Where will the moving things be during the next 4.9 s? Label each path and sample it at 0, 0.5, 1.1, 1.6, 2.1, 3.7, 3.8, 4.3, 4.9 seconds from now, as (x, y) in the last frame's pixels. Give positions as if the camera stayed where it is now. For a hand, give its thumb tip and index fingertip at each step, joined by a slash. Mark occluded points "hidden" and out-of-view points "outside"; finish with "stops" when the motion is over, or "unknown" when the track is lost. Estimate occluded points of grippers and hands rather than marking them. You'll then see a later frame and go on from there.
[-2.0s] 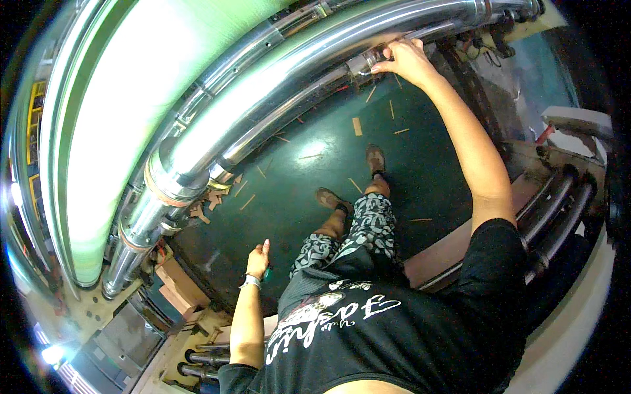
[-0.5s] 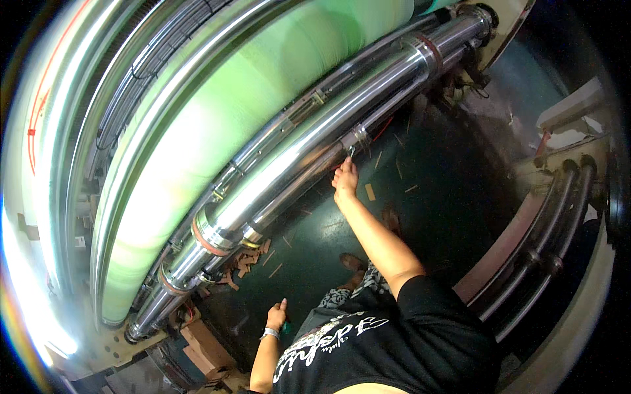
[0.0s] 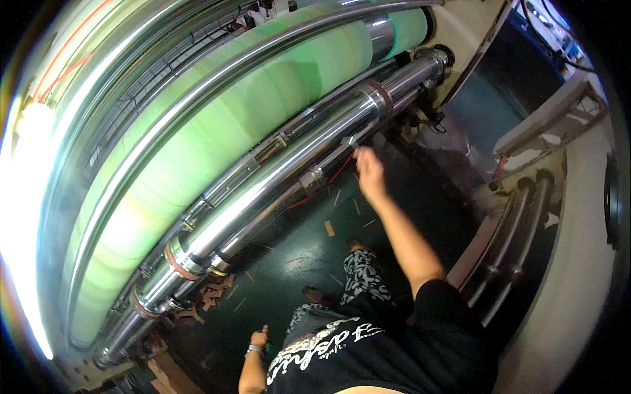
metal hex key: (354, 146) (357, 84) (357, 84) (351, 87) (378, 102) (376, 131) (377, 132) (389, 125) (373, 91)
green tape measure: (267, 347) (313, 318) (333, 312) (337, 314) (325, 265) (343, 187) (343, 188) (340, 194) (321, 201)
left hand: (267, 325)/(264, 334) (301, 297)/(305, 306) (320, 291)/(324, 301) (321, 293)/(326, 300) (311, 236)/(312, 246) (350, 152)/(342, 160) (349, 153)/(342, 161) (345, 156)/(338, 165) (325, 163)/(323, 171)
right hand: (360, 156)/(358, 155) (365, 84)/(365, 84) (363, 81)/(365, 81) (357, 81)/(357, 81) (381, 101)/(387, 95) (381, 137)/(381, 137) (382, 136)/(383, 135) (389, 117)/(393, 118) (370, 84)/(365, 86)

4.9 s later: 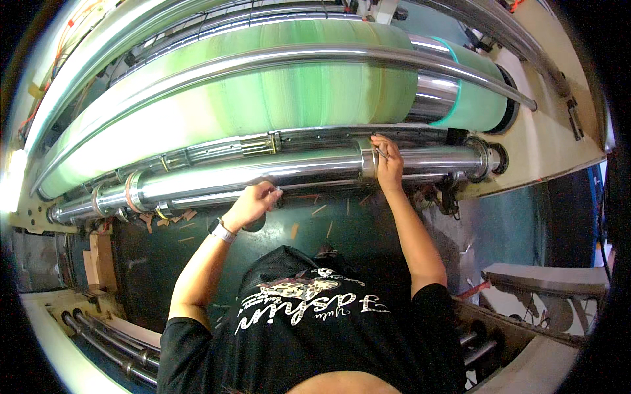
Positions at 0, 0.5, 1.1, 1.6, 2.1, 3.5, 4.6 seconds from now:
metal hex key: (380, 152) (345, 130) (282, 130) (259, 139) (256, 149) (276, 186) (254, 192)
green tape measure: (253, 223) (251, 202) (249, 178) hidden hidden hidden (181, 295)
large steel collar with red-brown ring: (372, 160) (342, 160) (282, 169) (269, 172) (262, 178) (258, 172) (258, 172)
left hand: (280, 192)/(275, 197) (319, 175)/(311, 150) (280, 178)/(277, 149) (266, 185)/(259, 147) (260, 188)/(253, 155) (218, 224)/(211, 212) (187, 279)/(183, 274)
right hand: (382, 143)/(377, 141) (344, 133)/(343, 137) (282, 132)/(284, 137) (265, 139)/(269, 139) (262, 149)/(265, 146) (277, 188)/(284, 186) (256, 186)/(237, 194)

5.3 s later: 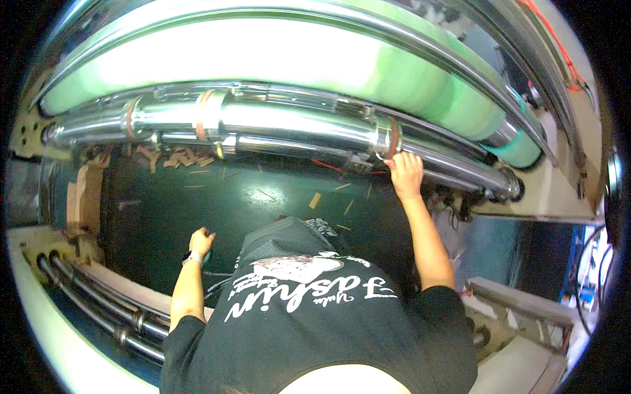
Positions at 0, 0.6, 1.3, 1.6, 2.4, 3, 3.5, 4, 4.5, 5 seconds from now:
metal hex key: (384, 159) (395, 161) (177, 170) (159, 160) (169, 157) (170, 155) (170, 156) (174, 155) (168, 152) (173, 158)
green tape measure: (206, 255) (205, 253) (153, 236) (129, 232) (89, 203) (89, 205) (92, 209) (94, 209) (100, 207) (94, 214)
left hand: (214, 234)/(208, 233) (215, 234)/(207, 231) (168, 213)/(170, 206) (137, 205)/(142, 205) (103, 187)/(106, 188) (104, 192)/(106, 191) (107, 194)/(108, 193) (109, 195)/(110, 194) (114, 193)/(117, 190) (106, 198)/(108, 197)
right hand: (386, 162)/(397, 163) (397, 159)/(403, 166) (181, 179)/(182, 180) (162, 166)/(165, 167) (174, 166)/(172, 162) (173, 163)/(173, 159) (172, 160)/(173, 158) (174, 158)/(178, 158) (172, 153)/(178, 153) (172, 157)/(178, 165)

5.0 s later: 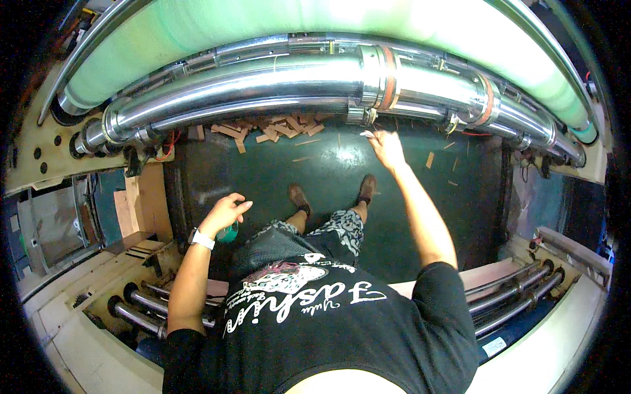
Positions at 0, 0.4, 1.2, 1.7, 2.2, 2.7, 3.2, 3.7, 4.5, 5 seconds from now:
metal hex key: (366, 134) (355, 127) (316, 128) (327, 126) (320, 177) (477, 146) (472, 134) (331, 141) (326, 130) (324, 130)
green tape measure: (228, 232) (229, 236) (219, 230) (224, 219) (286, 207) (275, 158) (283, 147) (291, 137) (287, 133) (284, 133)
small steel collar with blade ring: (361, 116) (359, 117) (319, 113) (329, 110) (324, 108) (324, 108) (324, 108) (329, 103) stops
left hand: (250, 205)/(244, 201) (250, 207)/(245, 205) (240, 197)/(238, 195) (250, 190)/(246, 185) (325, 190)/(319, 158) (306, 142)/(303, 145) (301, 110)/(296, 110) (306, 110)/(300, 111) stops
right hand: (370, 133)/(373, 142) (370, 113)/(358, 120) (330, 119)/(320, 121) (337, 118)/(329, 120) (303, 197)/(303, 186) (460, 138)/(459, 140) (464, 127)/(459, 134) (346, 122)/(322, 122) (347, 116)/(324, 115) (344, 117)/(322, 116)

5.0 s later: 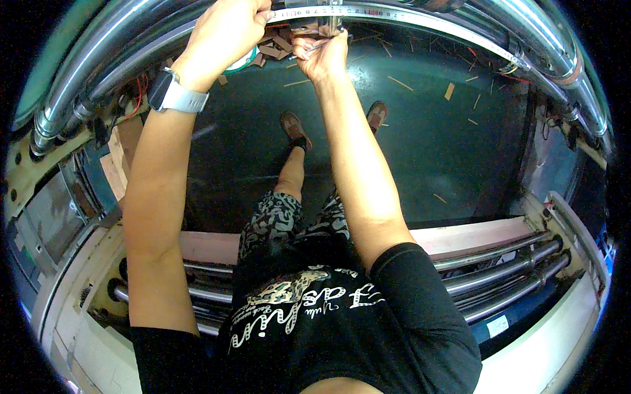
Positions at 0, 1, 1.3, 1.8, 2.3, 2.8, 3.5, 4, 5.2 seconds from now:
metal hex key: (315, 48) (316, 49) (314, 49) (315, 49) (314, 48) (315, 49) (345, 49) (360, 47) (316, 43)
small steel collar with blade ring: (320, 12) (319, 12) (319, 12) (319, 11) (318, 12) (320, 12) (312, 4) (312, 4) (308, 7)
right hand: (346, 30)/(310, 28) (341, 28)/(307, 30) (343, 29)/(307, 30) (343, 29)/(307, 28) (344, 27)/(308, 27) (344, 28)/(309, 28) (341, 40)/(312, 52) (355, 34)/(324, 39) (332, 25)/(304, 25)

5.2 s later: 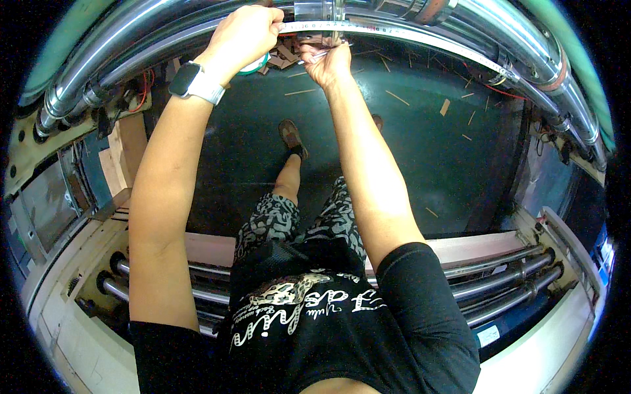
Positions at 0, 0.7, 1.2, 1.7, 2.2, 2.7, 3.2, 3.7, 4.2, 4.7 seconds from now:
metal hex key: (323, 53) (321, 53) (323, 128) (320, 53) (331, 45) (323, 61) (315, 57) (301, 85) outside outside
green tape measure: (254, 64) (253, 62) (222, 125) (207, 164) (199, 188) (188, 187) (183, 206) (201, 199) (215, 187) (221, 176)
left hand: (284, 24)/(276, 22) (283, 22)/(276, 21) (305, 83)/(283, 83) (229, 130)/(216, 137) (214, 158)/(207, 161) (202, 156)/(195, 164) (197, 174)/(191, 179) (213, 164)/(206, 171) (221, 157)/(215, 161) (225, 151)/(218, 156)
right hand: (338, 38)/(313, 36) (346, 38)/(312, 34) (325, 130)/(332, 127) (344, 61)/(343, 59) (343, 45)/(360, 41) (326, 61)/(328, 69) (319, 65)/(319, 70) (305, 93)/(310, 95) outside outside

